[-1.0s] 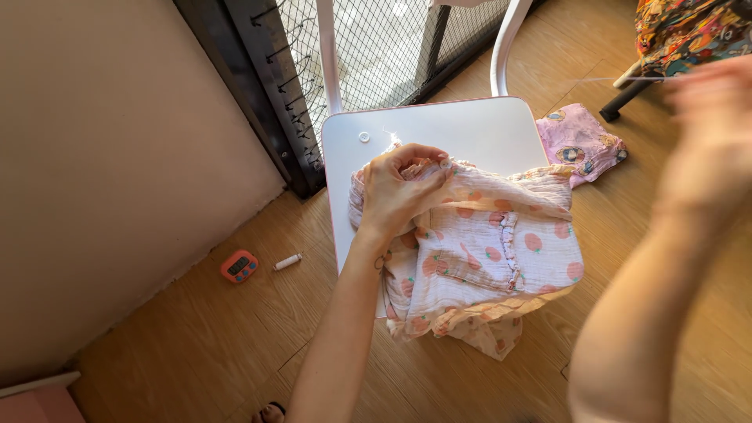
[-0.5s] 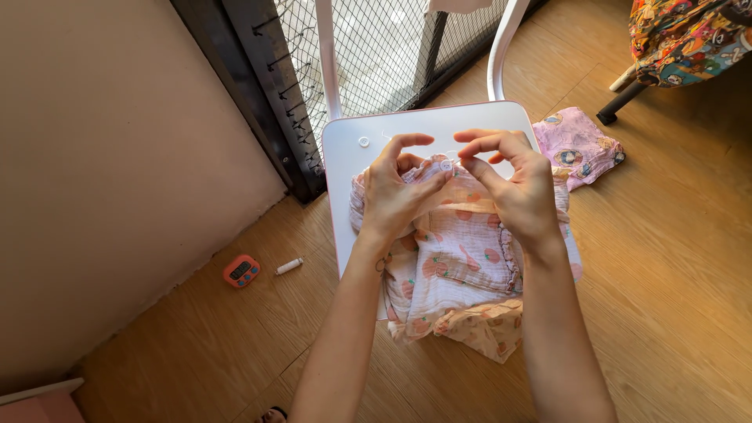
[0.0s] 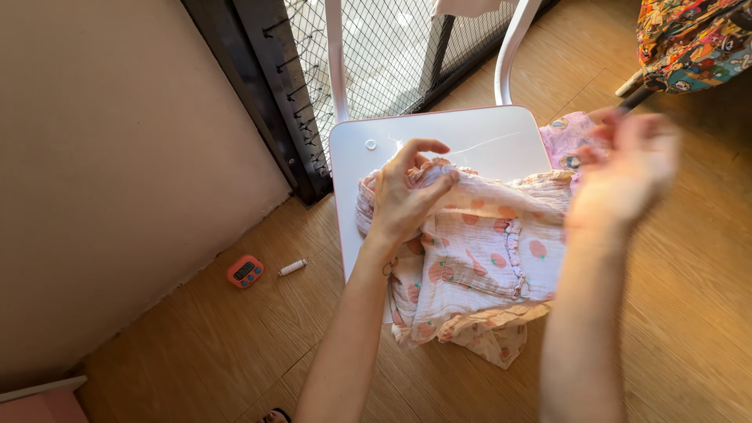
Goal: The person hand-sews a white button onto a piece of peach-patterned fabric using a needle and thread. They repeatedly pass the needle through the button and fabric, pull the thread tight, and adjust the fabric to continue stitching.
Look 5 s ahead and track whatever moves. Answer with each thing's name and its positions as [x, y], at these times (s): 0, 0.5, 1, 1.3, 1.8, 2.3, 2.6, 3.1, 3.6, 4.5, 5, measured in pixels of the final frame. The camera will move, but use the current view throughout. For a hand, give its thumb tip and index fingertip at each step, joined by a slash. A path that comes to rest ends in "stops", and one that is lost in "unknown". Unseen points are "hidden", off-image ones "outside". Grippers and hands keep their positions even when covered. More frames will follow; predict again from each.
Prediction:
sewing needle with white thread: [582, 120] [522, 135] [470, 147] [460, 145] [450, 154] [502, 121] [499, 117] [489, 118] [529, 139] [474, 173] [465, 176]
left hand: [456, 174]/[444, 148] [450, 172]/[449, 162] [454, 174]/[452, 142] [457, 177]/[436, 131] [454, 176]/[426, 133] [462, 180]/[452, 163] [463, 179]/[454, 164] [467, 178]/[458, 163] [462, 182]/[452, 156] [460, 179]/[449, 162] [462, 182]/[459, 170]

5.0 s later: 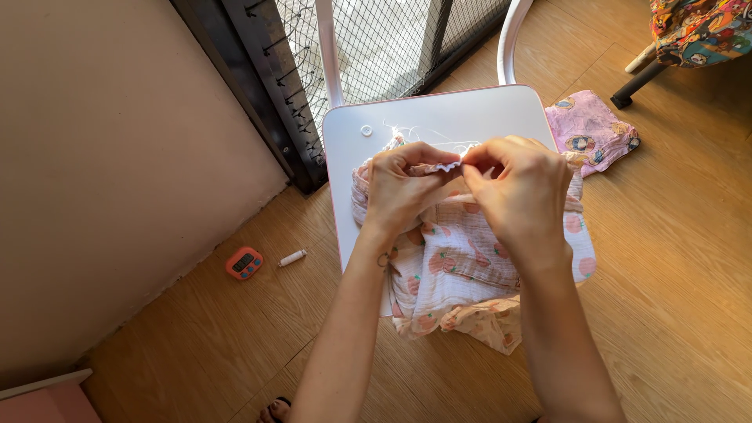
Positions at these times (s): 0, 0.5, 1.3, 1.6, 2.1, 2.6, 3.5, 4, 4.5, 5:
sewing needle with white thread: [461, 163] [464, 170] [510, 105] [505, 119] [498, 140] [454, 141] [467, 85] [450, 90] [482, 105] [456, 123]
left hand: [459, 169]/[455, 157] [457, 168]/[445, 161] [463, 180]/[459, 162] [448, 181]/[463, 155] [447, 176]/[463, 141] [455, 178]/[457, 123] [460, 184]/[456, 177] [459, 182]/[458, 180] [460, 179]/[457, 174] [462, 180]/[461, 174]
right hand: [466, 167]/[470, 155] [466, 177]/[483, 160] [538, 79]/[534, 83] [708, 2]/[709, 6] [505, 140]/[509, 132] [465, 141]/[473, 139] [465, 83]/[479, 81] [450, 92]/[467, 94] [485, 102]/[492, 99] [462, 126]/[468, 128]

